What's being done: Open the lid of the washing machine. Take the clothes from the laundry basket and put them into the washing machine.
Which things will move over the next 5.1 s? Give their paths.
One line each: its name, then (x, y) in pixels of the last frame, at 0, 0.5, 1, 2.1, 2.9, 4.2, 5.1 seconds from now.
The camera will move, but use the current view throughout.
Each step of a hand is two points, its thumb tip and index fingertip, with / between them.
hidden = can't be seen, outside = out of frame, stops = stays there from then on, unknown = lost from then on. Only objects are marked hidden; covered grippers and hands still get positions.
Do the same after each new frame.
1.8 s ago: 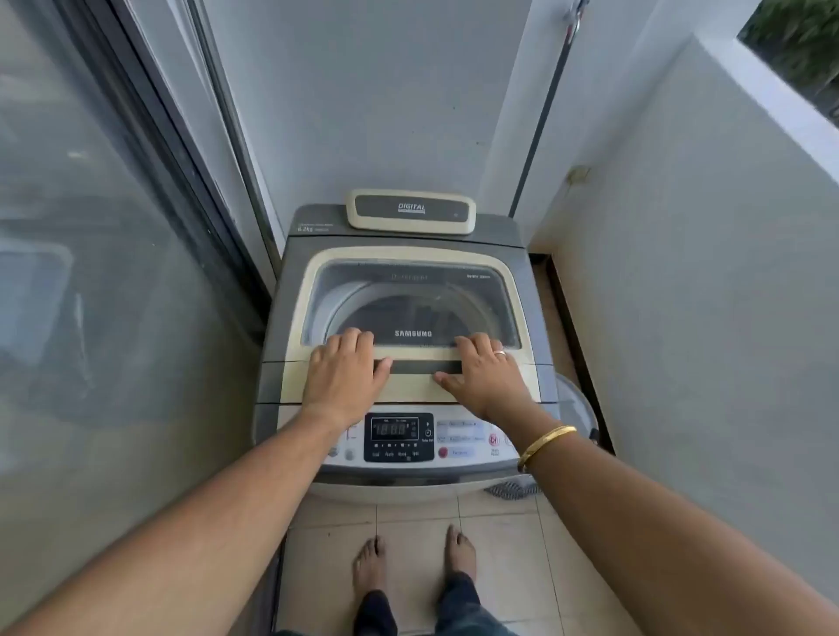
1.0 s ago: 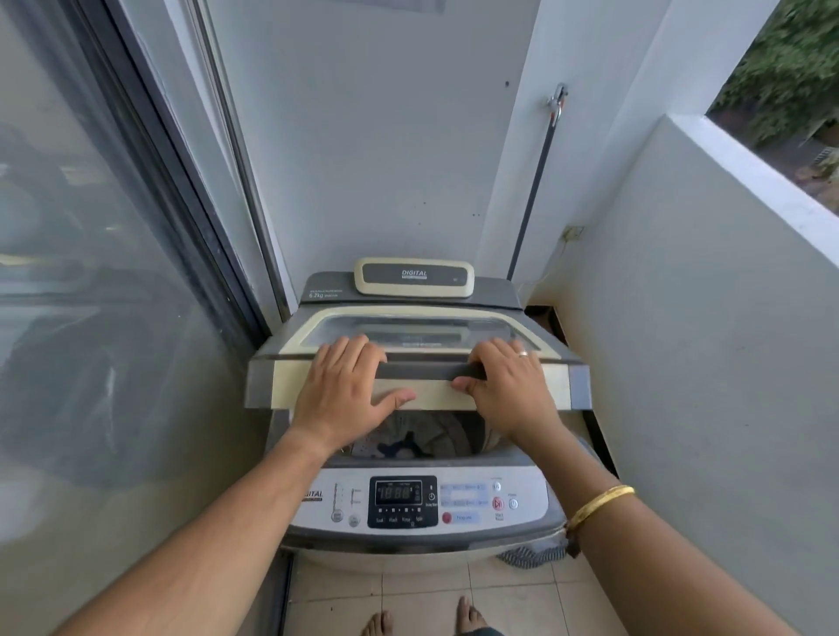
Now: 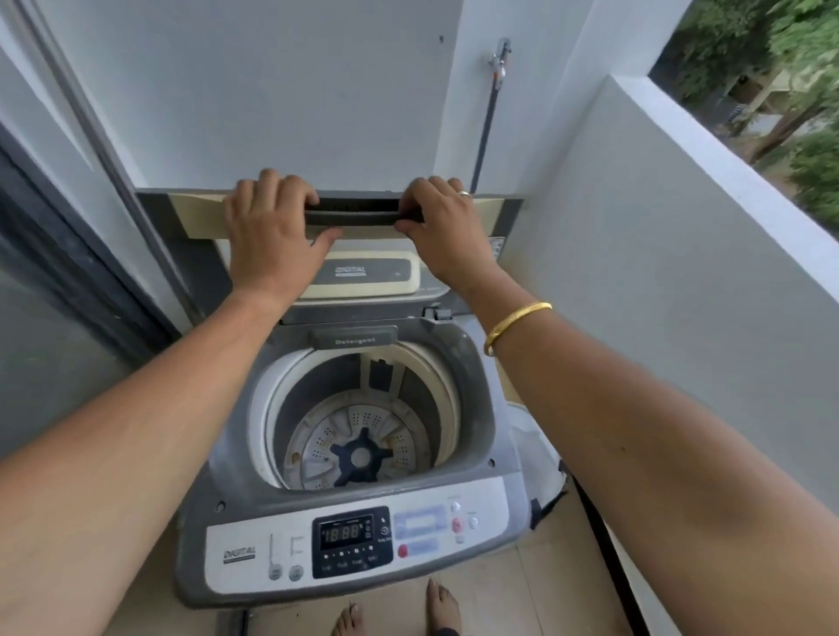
washing machine lid: (351, 252) (336, 263) stops
beige cloth: hidden (509, 479) (509, 479) (549, 438) (561, 338) (395, 373) (376, 454)
left hand: (342, 228)/(305, 202) (563, 323)/(562, 322) (536, 423)/(539, 431) (535, 417)/(530, 420) (553, 353)/(515, 299) (402, 356)/(385, 342) (362, 439)/(349, 425)
right hand: (402, 219)/(408, 210) (583, 298)/(583, 300) (559, 429)/(554, 431) (544, 428)/(548, 436) (562, 295)/(571, 249) (398, 369)/(408, 313) (382, 449)/(366, 414)

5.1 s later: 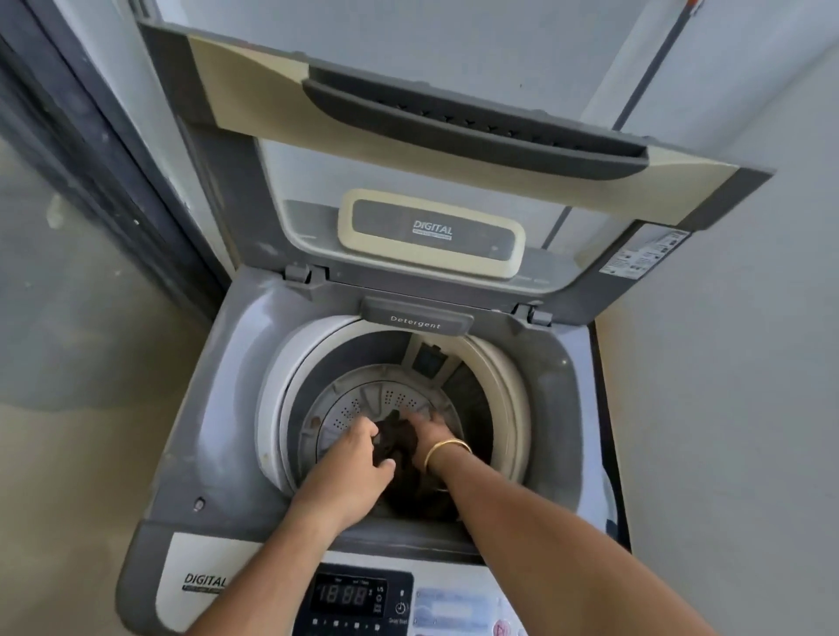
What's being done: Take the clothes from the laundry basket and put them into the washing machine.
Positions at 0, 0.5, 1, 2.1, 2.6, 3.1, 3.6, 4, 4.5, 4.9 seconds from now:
beige cloth: (404, 459) (429, 486) stops
beige cloth: hidden hidden (640, 523) (504, 478) (609, 471) (795, 478) (548, 442) (474, 425) (430, 414) (406, 444)
left hand: (393, 451)/(381, 425) (523, 418)/(534, 419) (655, 463)/(660, 465) (522, 499)/(528, 495) (634, 467)/(577, 444) outside/(778, 422) (568, 413)/(552, 369) (480, 480)/(479, 394) (427, 464)/(402, 378) (383, 442)/(378, 423)
right hand: (412, 456)/(402, 406) (580, 406)/(566, 373) (662, 466)/(648, 456) (502, 501)/(499, 505) (634, 463)/(635, 447) (823, 442)/(826, 395) (576, 464)/(583, 385) (491, 492)/(466, 398) (431, 438)/(435, 385) (407, 463)/(408, 407)

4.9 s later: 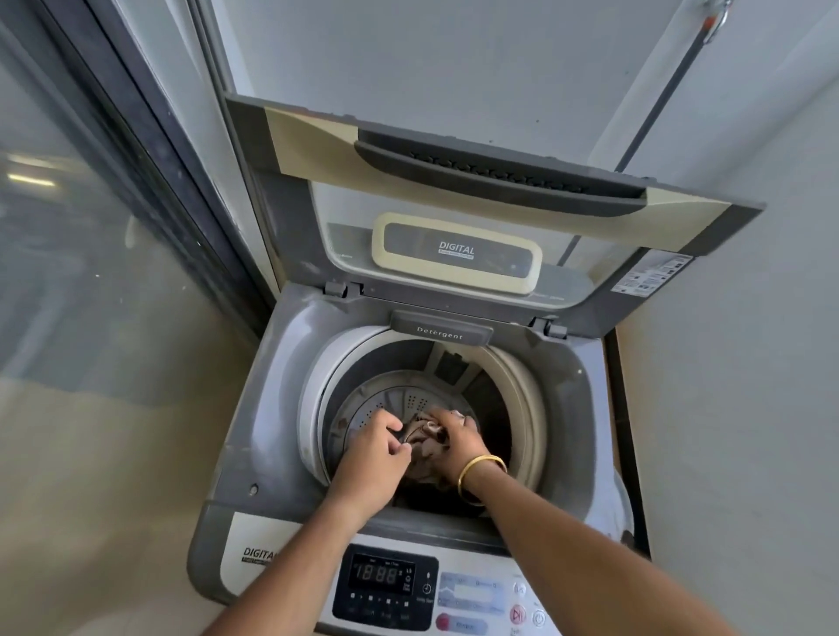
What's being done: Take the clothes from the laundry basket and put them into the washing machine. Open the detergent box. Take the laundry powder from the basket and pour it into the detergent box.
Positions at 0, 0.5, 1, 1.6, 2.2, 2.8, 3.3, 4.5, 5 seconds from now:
grey detergent drawer: (440, 329) (440, 329) (440, 329) (440, 330) (436, 347) (432, 342) stops
left hand: (406, 443)/(402, 425) (411, 444)/(413, 438) (419, 456)/(420, 453) (415, 442)/(414, 426) (419, 447)/(419, 436) (455, 448)/(471, 432) outside unknown
right hand: (428, 463)/(428, 411) (449, 351)/(447, 346) (459, 338)/(453, 336) (456, 339)/(457, 341) (445, 379)/(451, 365) (539, 414)/(535, 413) outside unknown

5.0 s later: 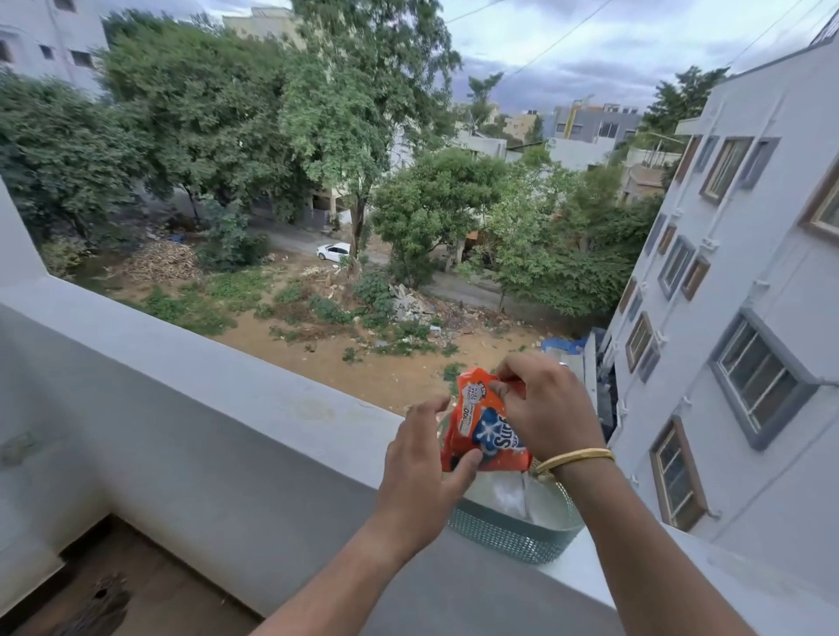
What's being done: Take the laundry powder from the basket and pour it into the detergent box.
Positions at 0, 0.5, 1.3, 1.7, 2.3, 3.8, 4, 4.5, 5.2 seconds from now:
orange laundry powder packet: (486, 426) (351, 437) hidden hidden hidden outside outside outside (377, 419)
left hand: (477, 450)/(452, 402) (382, 450)/(343, 397) unknown
right hand: (496, 385)/(503, 388) (374, 376)/(377, 378) unknown

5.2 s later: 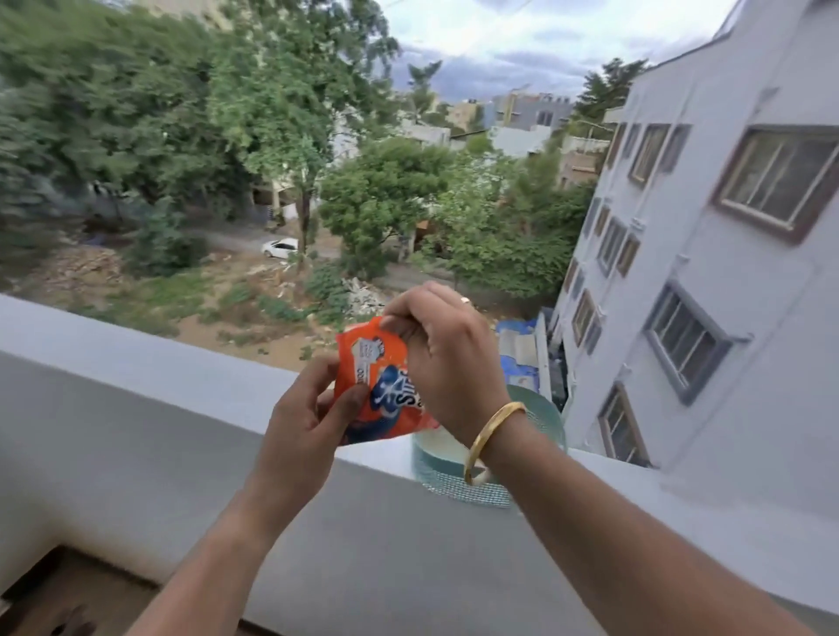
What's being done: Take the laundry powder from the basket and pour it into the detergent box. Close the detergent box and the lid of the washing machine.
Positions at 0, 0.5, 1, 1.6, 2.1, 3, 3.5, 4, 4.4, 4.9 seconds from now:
orange laundry powder packet: (383, 383) (493, 387) (481, 421) (470, 426) hidden hidden hidden hidden hidden hidden
left hand: (358, 386)/(362, 371) (464, 383)/(467, 373) (450, 417)/(448, 376) (434, 427)/(429, 405) outside unknown
right hand: (404, 317)/(396, 323) (503, 336)/(501, 345) (483, 367)/(485, 373) (456, 369)/(461, 357) outside outside outside outside outside unknown

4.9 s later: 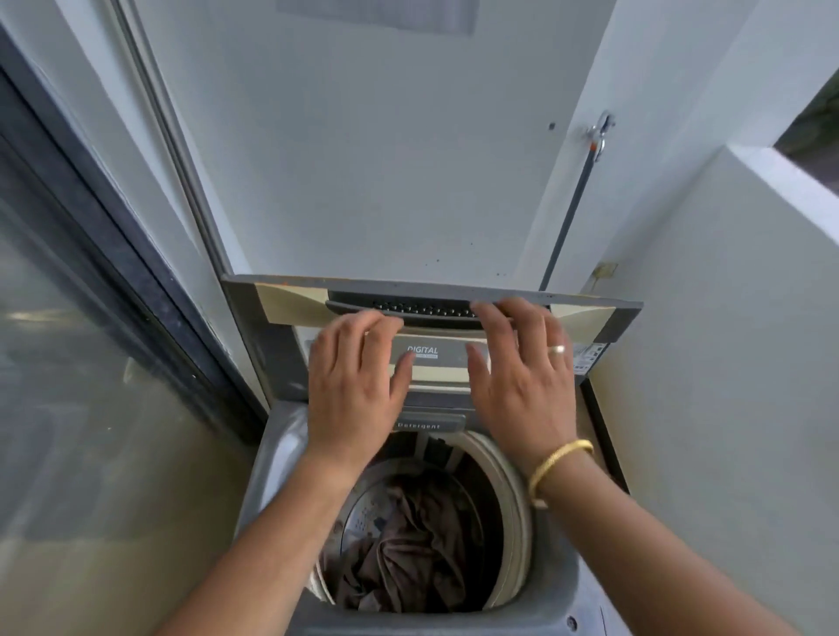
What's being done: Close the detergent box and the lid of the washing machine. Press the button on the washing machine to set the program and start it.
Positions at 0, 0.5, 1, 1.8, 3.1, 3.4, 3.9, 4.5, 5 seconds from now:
washing machine lid: (426, 338) (427, 337) (426, 352) (422, 476) (416, 482) stops
left hand: (403, 350)/(382, 322) (419, 317)/(404, 314) (416, 323)/(404, 334) (400, 556)/(389, 587) (323, 602)/(320, 586) (316, 610)/(312, 615) (312, 609)/(308, 618) stops
right hand: (481, 346)/(486, 310) (458, 322)/(465, 325) (461, 328)/(464, 333) (439, 558)/(452, 577) outside outside outside outside outside

